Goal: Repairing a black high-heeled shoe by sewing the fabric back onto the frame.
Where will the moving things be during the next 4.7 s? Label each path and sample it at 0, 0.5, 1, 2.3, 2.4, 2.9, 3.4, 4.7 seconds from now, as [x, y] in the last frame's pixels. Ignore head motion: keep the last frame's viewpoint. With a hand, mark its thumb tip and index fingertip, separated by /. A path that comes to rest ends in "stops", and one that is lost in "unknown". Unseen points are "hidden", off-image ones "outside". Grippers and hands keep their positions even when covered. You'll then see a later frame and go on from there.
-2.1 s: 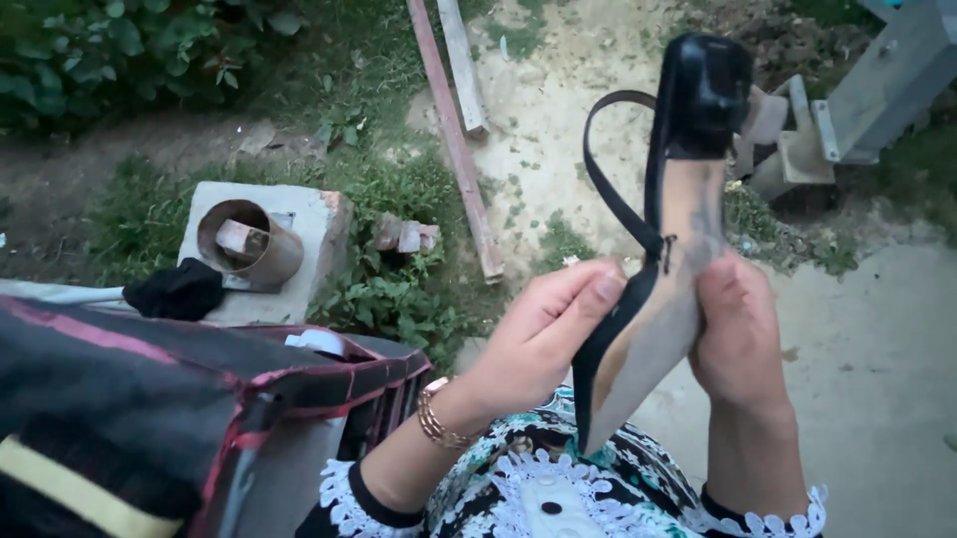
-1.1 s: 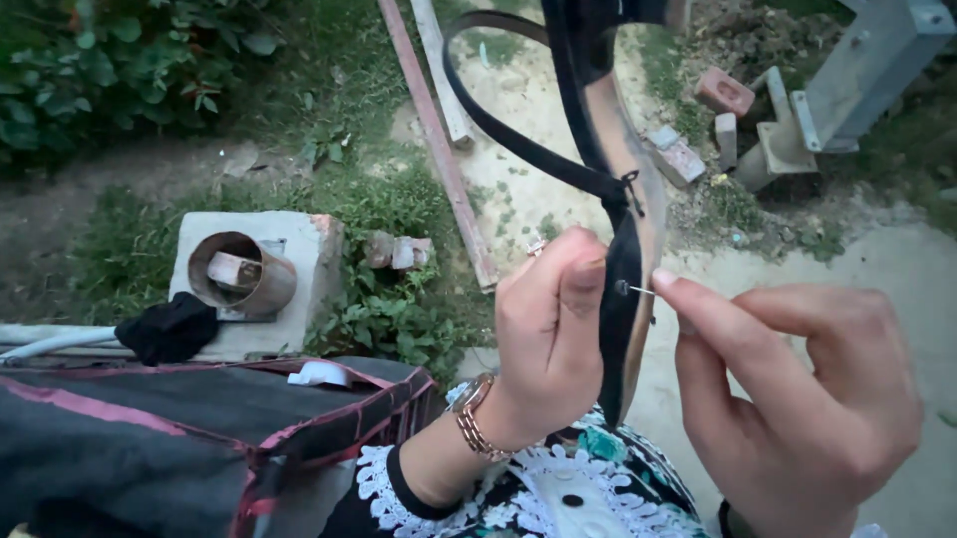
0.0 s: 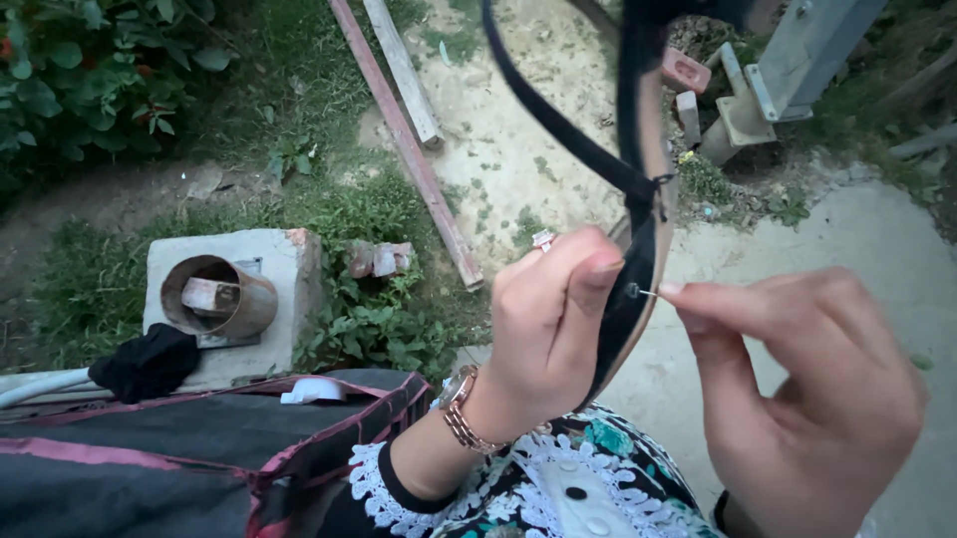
black high-heeled slingback shoe: [643, 194] [646, 195] [655, 194] [669, 227] [666, 223] [605, 179] [615, 191] [623, 205]
sewing needle with black thread: [649, 293] [640, 293] [644, 294] [646, 319] [645, 319] [614, 268] hidden [675, 289]
left hand: [601, 252]/[602, 286] [586, 247]/[600, 290] [605, 285]/[614, 281] [593, 293]/[597, 332] [591, 290]/[596, 327] [589, 260]/[592, 267] [590, 254]/[593, 273] [607, 333]/[602, 310]
right hand: [685, 306]/[698, 281] [666, 311]/[673, 298] [664, 320]/[670, 320] [640, 327]/[666, 322] [643, 327]/[666, 323] [631, 283]/[636, 260] [645, 287]/[651, 293] [700, 301]/[702, 286]

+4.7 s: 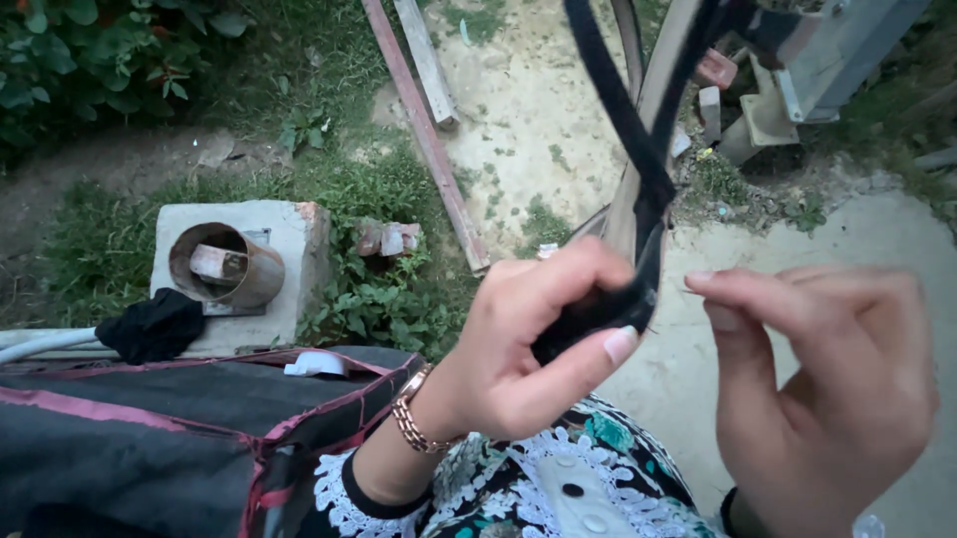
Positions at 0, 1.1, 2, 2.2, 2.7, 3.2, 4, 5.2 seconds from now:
black high-heeled slingback shoe: [643, 202] [703, 258] [688, 239] [714, 227] [620, 249] [622, 270] [618, 297] [620, 308]
sewing needle with black thread: [689, 291] [896, 291] hidden hidden hidden [684, 247] hidden hidden
left hand: [617, 334]/[613, 309] [585, 332]/[598, 338] [623, 302]/[626, 312] [650, 306]/[533, 142] [533, 231]/[651, 169] [529, 226]/[666, 222] [540, 241]/[668, 275] [563, 255]/[670, 281]
right hand: [714, 305]/[718, 291] [930, 276]/[911, 295] [846, 248]/[849, 240] [836, 250]/[839, 244] [733, 256]/[728, 244] [705, 254]/[729, 234] [688, 258]/[702, 234] [736, 251]/[739, 246]

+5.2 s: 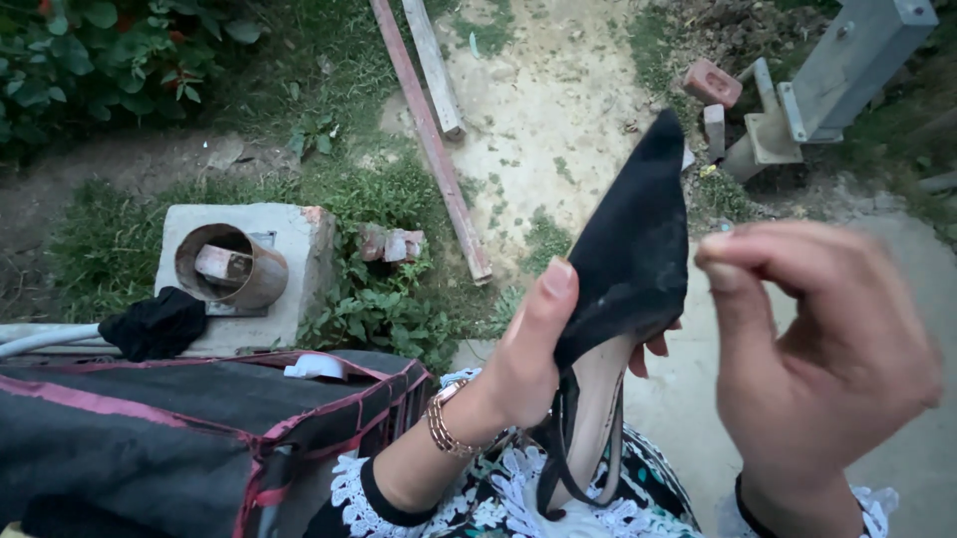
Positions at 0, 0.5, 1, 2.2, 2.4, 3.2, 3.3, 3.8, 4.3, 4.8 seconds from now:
black high-heeled slingback shoe: [613, 317] [597, 308] [575, 284] [576, 281] [575, 281] [577, 285] [578, 286] [584, 287] [577, 286] [569, 288]
sewing needle with black thread: hidden hidden hidden [598, 294] [598, 293] [598, 292] [599, 294] [589, 304] [624, 293] [654, 291]
left hand: [559, 263]/[663, 292] [548, 245]/[643, 263] [534, 220]/[579, 207] [512, 209]/[531, 200] [511, 210]/[533, 202] [516, 219]/[532, 206] [517, 217]/[532, 202] [527, 219]/[540, 206] [510, 213]/[537, 204] [501, 207]/[531, 212]
right hand: [724, 264]/[727, 258] [749, 300]/[723, 300] [688, 309]/[697, 292] [619, 313]/[630, 298] [623, 313]/[631, 292] [633, 317]/[635, 287] [634, 319]/[632, 289] [620, 311]/[624, 291] [655, 316]/[664, 304] [672, 311]/[685, 286]

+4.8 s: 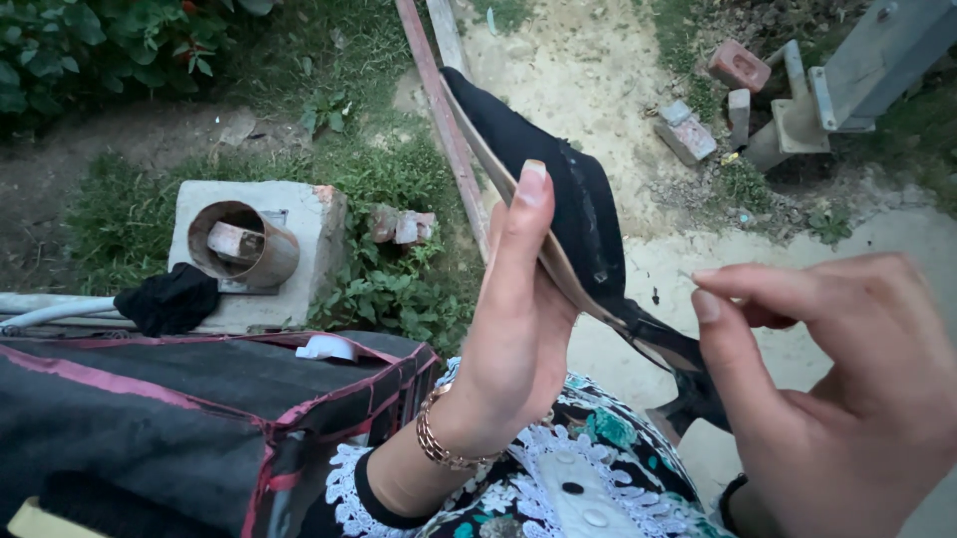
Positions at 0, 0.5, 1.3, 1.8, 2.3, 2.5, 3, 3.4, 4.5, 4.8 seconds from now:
black high-heeled slingback shoe: [595, 269] [594, 268] [600, 275] [604, 277] [603, 277] [604, 277] [607, 278] [599, 283] stops
sewing needle with black thread: [686, 275] [685, 277] [628, 287] [623, 285] [621, 287] [621, 285] [603, 301] [659, 291] [627, 293] [621, 298]
left hand: [526, 181]/[557, 187] [522, 181]/[566, 203] [548, 199]/[570, 178] [557, 201]/[572, 181] [558, 203]/[569, 178] [561, 209]/[566, 176] [572, 214]/[571, 183] [552, 203]/[571, 184] [558, 212]/[572, 186] [558, 211]/[571, 193]
right hand: [705, 296]/[722, 270] [710, 300]/[721, 284] [663, 311]/[674, 287] [654, 306]/[664, 294] [658, 312]/[665, 291] [661, 313]/[662, 291] [642, 315]/[645, 284] [682, 307]/[689, 293] [666, 317]/[672, 288] [657, 313]/[662, 288]

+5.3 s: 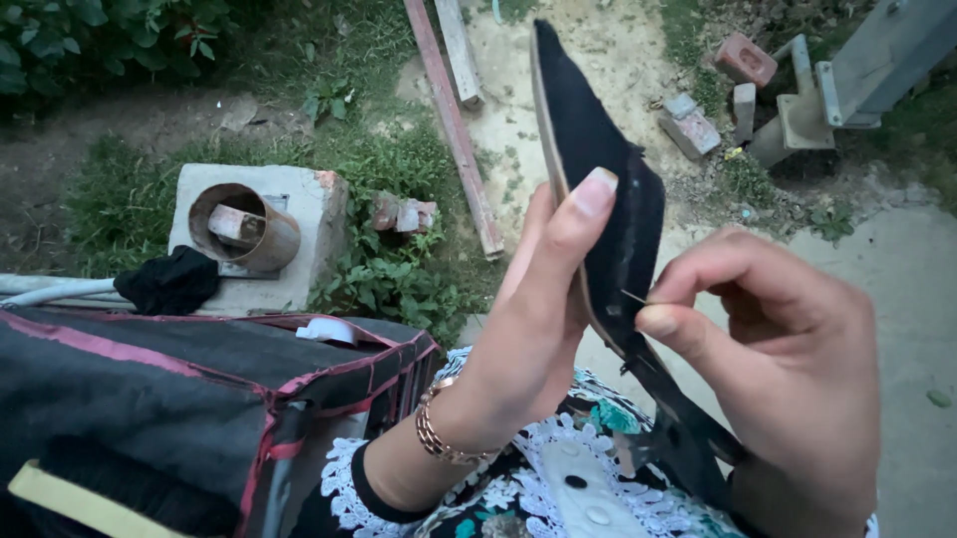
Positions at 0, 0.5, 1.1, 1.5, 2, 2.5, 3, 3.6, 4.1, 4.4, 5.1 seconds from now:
black high-heeled slingback shoe: [616, 281] [625, 265] [608, 261] [599, 269] [612, 274] [603, 268] [615, 276] [600, 267] stops
sewing needle with black thread: [634, 297] [647, 293] [616, 289] [606, 292] [629, 294] [699, 315] [637, 291] [612, 294] [601, 296] [601, 288] hidden
left hand: [580, 195]/[607, 183] [618, 189]/[627, 163] [561, 177]/[597, 167] [555, 181]/[616, 162] [561, 184]/[593, 187] [547, 183]/[576, 180] [568, 188]/[598, 171] [558, 184]/[582, 156] [565, 187]/[589, 166] [566, 191]/[585, 174] [558, 181]/[597, 179]
right hand: [641, 311]/[665, 300] [663, 304]/[661, 306] [618, 316]/[656, 296] [623, 311]/[658, 300] [647, 311]/[683, 303] [706, 340]/[741, 330] [658, 304]/[681, 285] [628, 310]/[649, 295] [611, 311]/[643, 295] [613, 300]/[644, 288] [650, 275]/[615, 275]

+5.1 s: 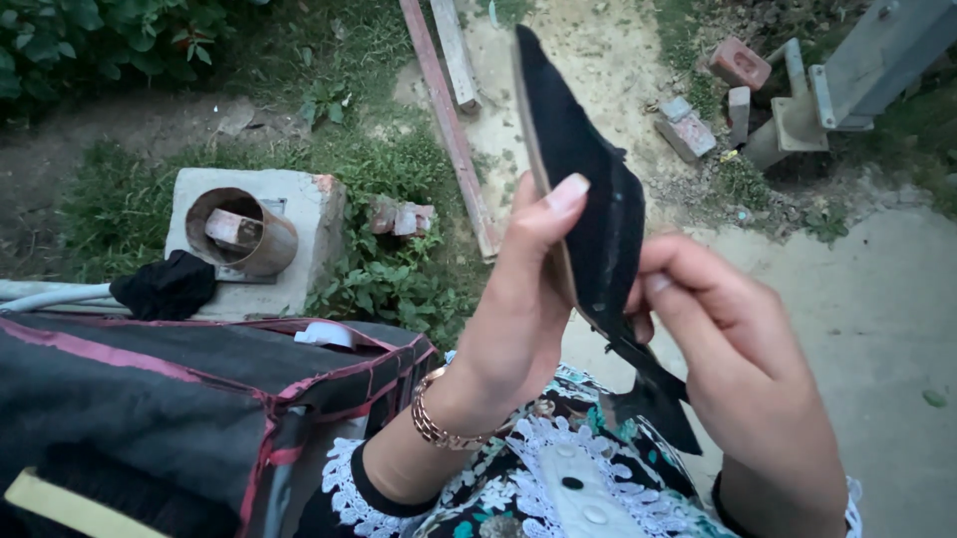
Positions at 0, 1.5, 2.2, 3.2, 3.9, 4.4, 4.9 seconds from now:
black high-heeled slingback shoe: [603, 276] [656, 248] [653, 237] [658, 230] [661, 215] [642, 219] [634, 202]
left hand: [555, 188]/[594, 185] [633, 277]/[598, 273] [636, 281]/[599, 271] [627, 283]/[608, 264] [626, 273]/[608, 251] [617, 260]/[598, 231] [597, 255]/[584, 239]
right hand: [647, 281]/[612, 281] [660, 251]/[671, 270] [669, 250]/[665, 267] [681, 242]/[665, 252] [664, 245]/[657, 268] [657, 234]/[643, 252] [627, 229]/[633, 239]

